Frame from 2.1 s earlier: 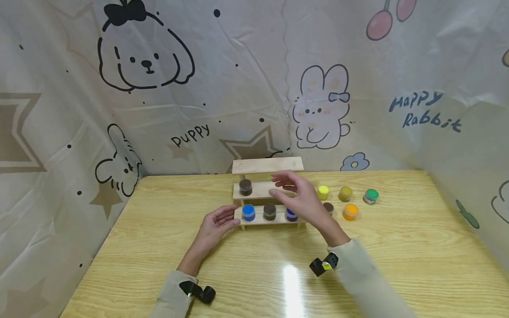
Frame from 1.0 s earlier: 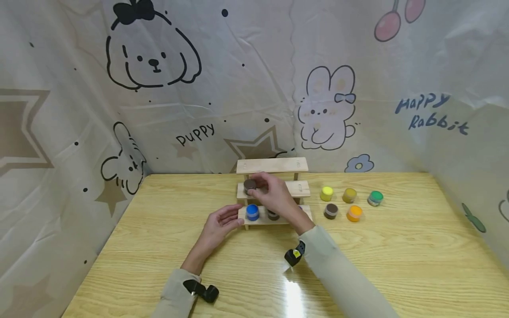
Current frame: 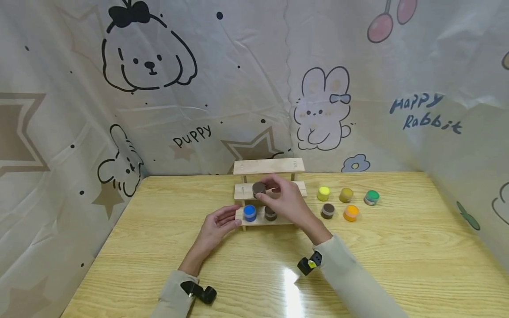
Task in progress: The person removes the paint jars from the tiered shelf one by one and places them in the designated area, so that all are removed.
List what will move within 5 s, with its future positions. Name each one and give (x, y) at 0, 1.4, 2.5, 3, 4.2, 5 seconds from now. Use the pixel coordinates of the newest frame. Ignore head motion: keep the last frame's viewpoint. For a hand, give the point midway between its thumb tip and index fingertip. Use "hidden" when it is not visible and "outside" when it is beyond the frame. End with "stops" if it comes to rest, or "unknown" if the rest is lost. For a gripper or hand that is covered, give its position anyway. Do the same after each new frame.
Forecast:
brown paint jar: (259, 190) (334, 202) (374, 208) (375, 214) stops
right hand: (257, 188) (332, 199) (371, 205) (371, 212) (366, 196) (324, 202)

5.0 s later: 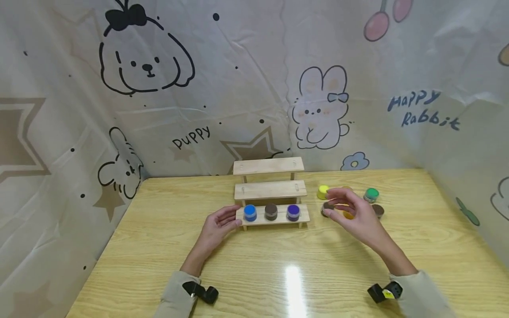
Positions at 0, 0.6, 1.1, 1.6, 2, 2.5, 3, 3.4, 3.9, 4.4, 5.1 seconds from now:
purple paint jar: (293, 212) (293, 212) (293, 212) (296, 213) (309, 216) (327, 224) (332, 228) stops
right hand: (324, 200) (296, 207) (291, 211) (294, 210) (307, 215) (325, 221) (330, 225) (330, 226) (328, 215) (301, 205) (277, 203)

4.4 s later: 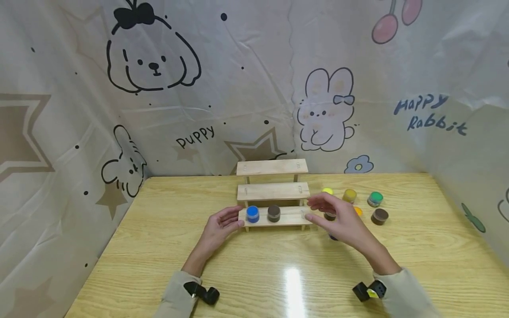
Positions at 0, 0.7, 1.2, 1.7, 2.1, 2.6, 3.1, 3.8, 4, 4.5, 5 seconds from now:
brown paint jar: (274, 214) (274, 214) (273, 213) (274, 213) (280, 212) (296, 214) (319, 216) (349, 218) (356, 220) (359, 229) (361, 234)
right hand: (305, 207) (280, 205) (272, 210) (272, 210) (278, 209) (293, 211) (316, 213) (345, 215) (352, 217) (355, 226) (356, 230)

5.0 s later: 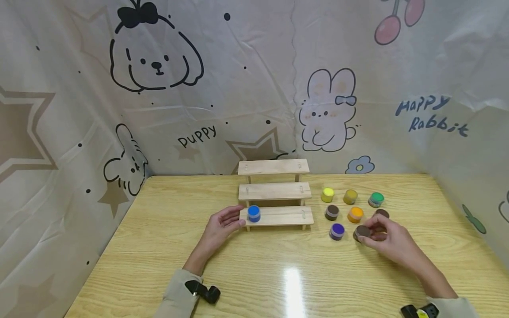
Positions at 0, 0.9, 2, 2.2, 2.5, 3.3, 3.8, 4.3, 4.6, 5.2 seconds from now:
blue paint jar: (254, 214) (254, 214) (254, 214) (254, 214) (254, 214) (254, 214) (268, 215) (286, 221) (298, 222) (329, 223)
right hand: (357, 230) (356, 218) (287, 208) (274, 209) (259, 209) (253, 211) (266, 212) (284, 218) (295, 219) (326, 220)

